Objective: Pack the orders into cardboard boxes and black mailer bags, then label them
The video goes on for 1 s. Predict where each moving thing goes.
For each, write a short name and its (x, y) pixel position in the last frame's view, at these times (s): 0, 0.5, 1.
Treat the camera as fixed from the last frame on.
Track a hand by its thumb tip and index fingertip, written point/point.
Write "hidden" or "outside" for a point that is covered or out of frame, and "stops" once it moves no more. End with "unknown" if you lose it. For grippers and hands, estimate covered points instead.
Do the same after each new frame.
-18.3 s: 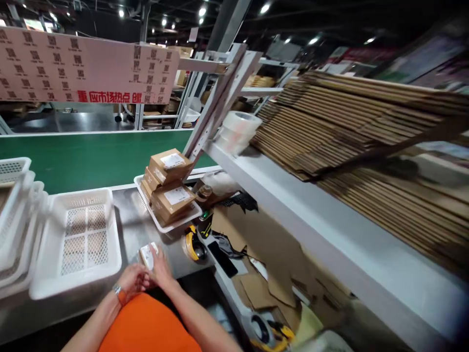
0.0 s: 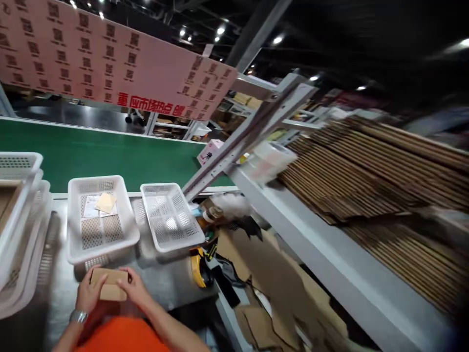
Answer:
yellow and black tape dispenser: (201, 270) (201, 264) (188, 275)
left hand: (105, 272)/(101, 267) (106, 268)/(104, 260) (109, 270)/(107, 258)
right hand: (117, 281)/(118, 271) (185, 268)/(191, 261) (186, 277)/(188, 266)

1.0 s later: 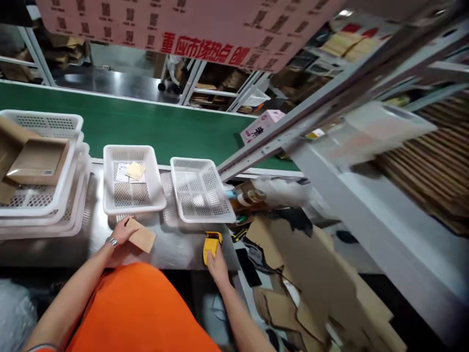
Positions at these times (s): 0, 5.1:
small plain cardboard box: (141, 236) (146, 227)
yellow and black tape dispenser: (212, 246) (184, 232)
small pale yellow packet: (135, 171) (147, 200)
right hand: (208, 248)/(212, 239) (151, 217)/(147, 214)

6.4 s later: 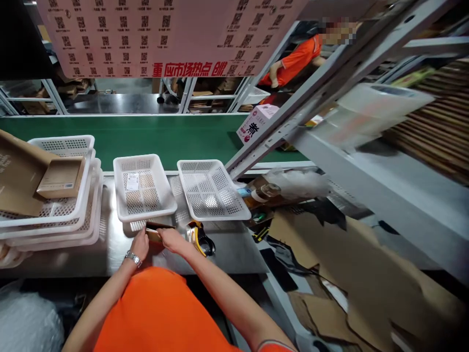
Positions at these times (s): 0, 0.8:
left hand: (145, 234)/(147, 226) (134, 239)/(135, 227)

